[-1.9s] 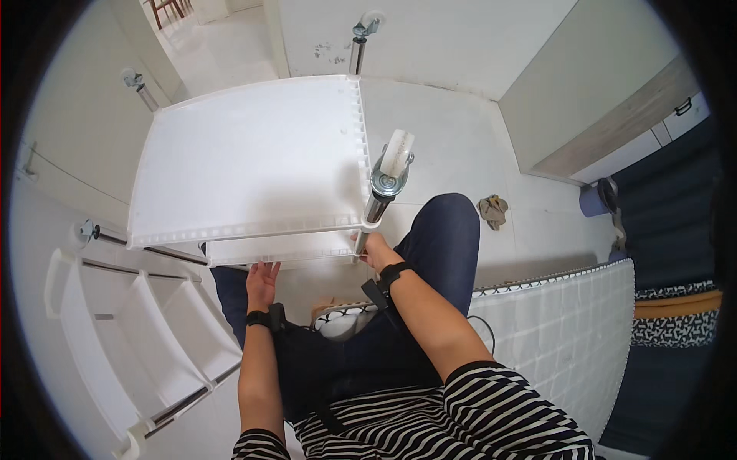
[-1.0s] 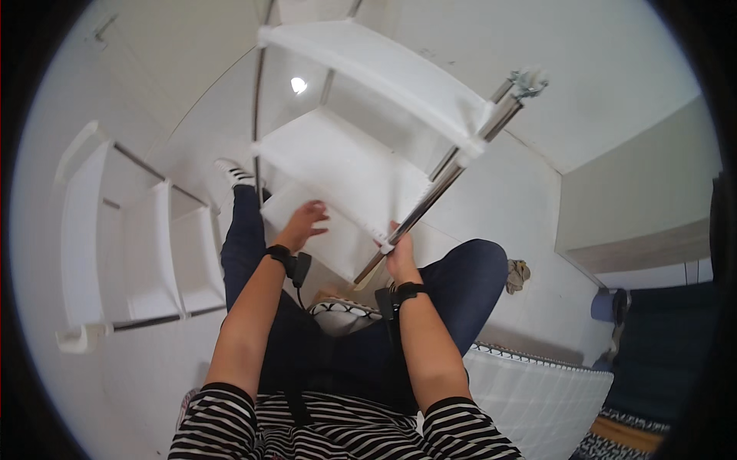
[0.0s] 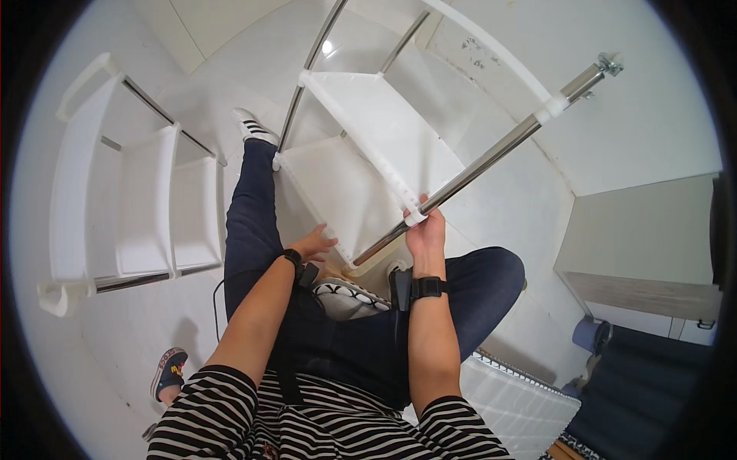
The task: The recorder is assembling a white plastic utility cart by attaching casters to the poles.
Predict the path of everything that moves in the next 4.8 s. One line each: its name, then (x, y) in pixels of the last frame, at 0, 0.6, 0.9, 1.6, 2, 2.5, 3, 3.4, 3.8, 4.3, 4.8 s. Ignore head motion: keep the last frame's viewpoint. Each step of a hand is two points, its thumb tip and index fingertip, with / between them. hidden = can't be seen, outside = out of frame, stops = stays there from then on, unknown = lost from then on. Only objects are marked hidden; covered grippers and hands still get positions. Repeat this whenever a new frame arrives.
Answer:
white three-tier utility cart: (380, 138) (391, 132) (419, 137) (458, 143) (472, 136) (529, 122) (520, 156) (466, 151) (428, 147) (473, 193) (455, 227)
left hand: (337, 240)/(320, 232) (338, 238)/(337, 225) (344, 241)/(339, 219) (345, 240)/(352, 234) (348, 240)/(357, 232) (302, 209)/(305, 183) (278, 168)/(274, 152) (264, 133)/(262, 113) (252, 133)/(249, 114) (436, 127)/(393, 124) (545, 180)/(494, 157)
right hand: (427, 197)/(421, 196) (450, 195)/(444, 192) (470, 200)/(465, 196) (499, 198)/(478, 187) (485, 204)/(483, 196) (506, 209)/(502, 194) (462, 198)/(464, 189) (411, 192)/(413, 183) (383, 182)/(382, 177) (434, 203)/(428, 200) (464, 209)/(461, 214)

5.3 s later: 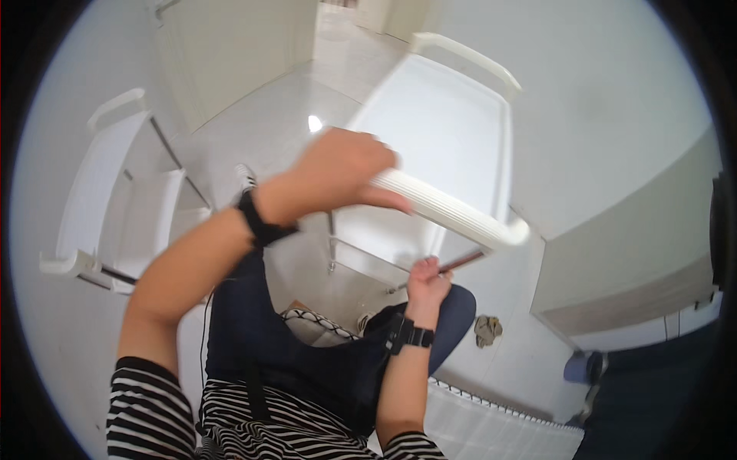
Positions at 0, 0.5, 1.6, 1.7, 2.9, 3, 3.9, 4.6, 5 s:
white three-tier utility cart: (409, 207) (452, 183) (458, 203) stops
white three-tier utility cart: (138, 213) (138, 213) (154, 199) (153, 202) (120, 238) (121, 248) (116, 259) (115, 172) (189, 141)
left hand: (402, 211)/(381, 170) (367, 198)/(373, 158) (171, 242)/(172, 241) (174, 243)/(176, 247) (78, 236)/(85, 245) (81, 247)/(87, 253) (65, 253)/(65, 259) (44, 172)/(40, 194) (94, 177)/(95, 170)
right hand: (451, 270)/(440, 260) (386, 261)/(392, 241) (356, 276)/(358, 269) (361, 291)/(367, 280) (328, 278)/(332, 272) (287, 267)/(292, 262) (184, 274)/(192, 269) (229, 220)/(241, 197) (334, 160)/(345, 110)

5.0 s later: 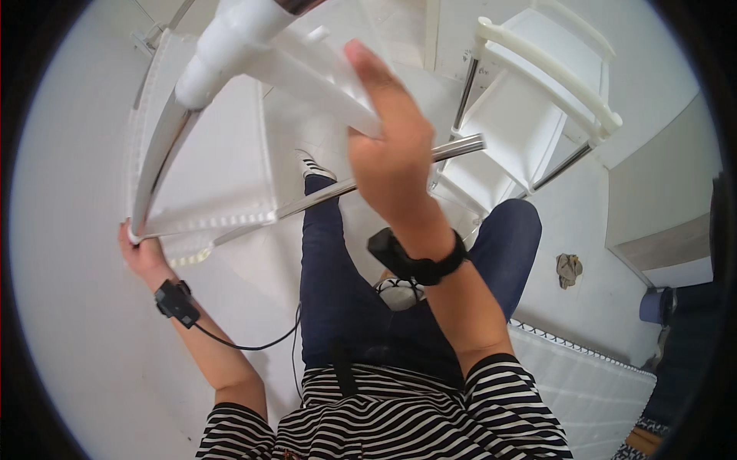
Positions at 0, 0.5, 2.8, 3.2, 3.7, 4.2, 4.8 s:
white three-tier utility cart: (219, 155) (337, 125) (398, 166) (398, 169) (399, 148) (390, 146) (399, 130)
white swivel caster wheel: hidden hidden hidden hidden hidden (598, 342) (568, 120)
left hand: (137, 226)/(135, 219) (241, 192)/(250, 171) (258, 176)/(303, 185) (255, 173)/(305, 181) (281, 190)/(324, 179) (264, 200)/(306, 189) (280, 200)/(320, 185)
right hand: (370, 114)/(360, 55) (435, 63)/outside (574, 341)/(579, 332) (516, 431)/(511, 440) (522, 439)/(528, 436) (589, 345)/(594, 343) (549, 126)/(570, 113)

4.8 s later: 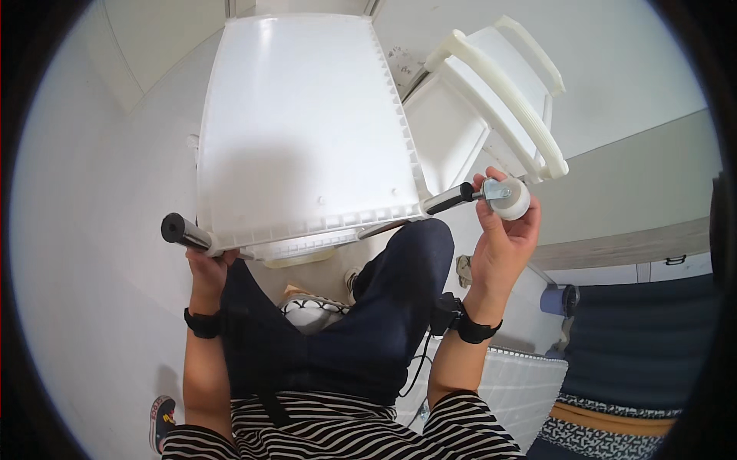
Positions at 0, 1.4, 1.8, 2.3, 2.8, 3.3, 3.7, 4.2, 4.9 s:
white three-tier utility cart: (305, 155) (306, 167) (309, 169) (307, 172) (308, 171) (311, 157) (335, 120) stops
white swivel caster wheel: (504, 197) (502, 181) (501, 180) (498, 179) (496, 163) (489, 161) (472, 153) (467, 152) (463, 175)
left hand: (179, 255)/(217, 222) (183, 261)/(219, 223) (185, 264)/(221, 224) (181, 260)/(219, 223) (182, 254)/(222, 229) (322, 296)/(308, 291) (477, 179)/(471, 131) (467, 164)/(468, 132) (476, 187)/(473, 148)
right hand: (482, 201)/(508, 188) (481, 198)/(506, 183) (484, 197)/(507, 183) (475, 192)/(508, 170) (468, 174)/(491, 164) (463, 169)/(486, 169) (457, 173)/(477, 166) (457, 186)/(449, 175) (453, 178)/(464, 179)

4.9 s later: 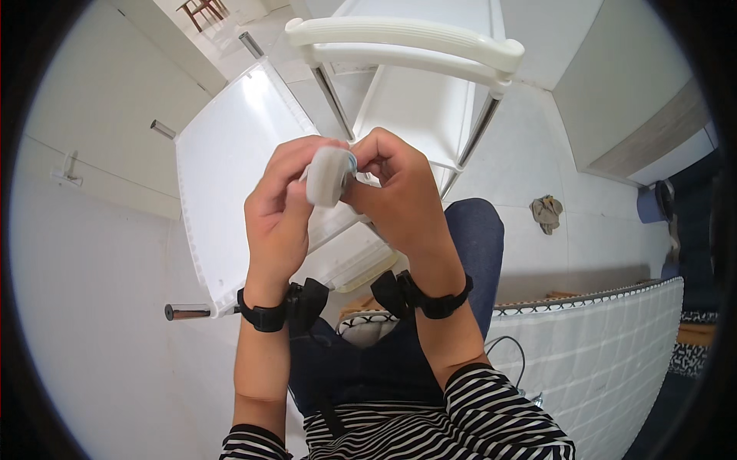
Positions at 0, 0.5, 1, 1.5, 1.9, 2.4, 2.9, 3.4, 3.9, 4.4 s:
white swivel caster wheel: (330, 176) (305, 162) (312, 161) (322, 155) stops
left hand: (327, 188)/(323, 143) (330, 181)/(310, 139) (329, 186)/(316, 140) (330, 186)/(309, 126) (328, 180)/(303, 111) (330, 184)/(304, 112) (333, 186)/(306, 111) (335, 184)/(306, 110) (335, 187)/(298, 108) (334, 187)/(296, 107)
right hand: (331, 182)/(350, 172) (338, 196)/(343, 168) (347, 188)/(338, 168) (346, 186)/(335, 165) (340, 188)/(338, 160) (336, 191)/(337, 164) (334, 190)/(341, 167) (338, 189)/(341, 166) (346, 188)/(338, 164) (341, 192)/(341, 164)

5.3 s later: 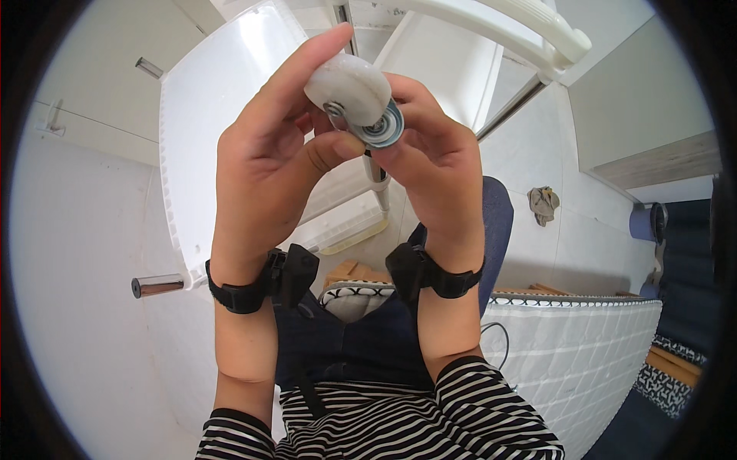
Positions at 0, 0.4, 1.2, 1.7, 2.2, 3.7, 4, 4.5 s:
left hand: (372, 153)/(332, 34) (372, 151)/(330, 36) (372, 151)/(326, 35) (368, 147)/(320, 34) (360, 141)/(325, 38) (350, 156)/(296, 38) (354, 149)/(297, 39) (362, 150)/(303, 41)
right hand: (368, 152)/(373, 117) (370, 155)/(377, 116) (368, 151)/(374, 114) (376, 155)/(376, 114) (355, 145)/(376, 117) (354, 149)/(385, 124) (382, 147)/(374, 116) (357, 151)/(373, 128)

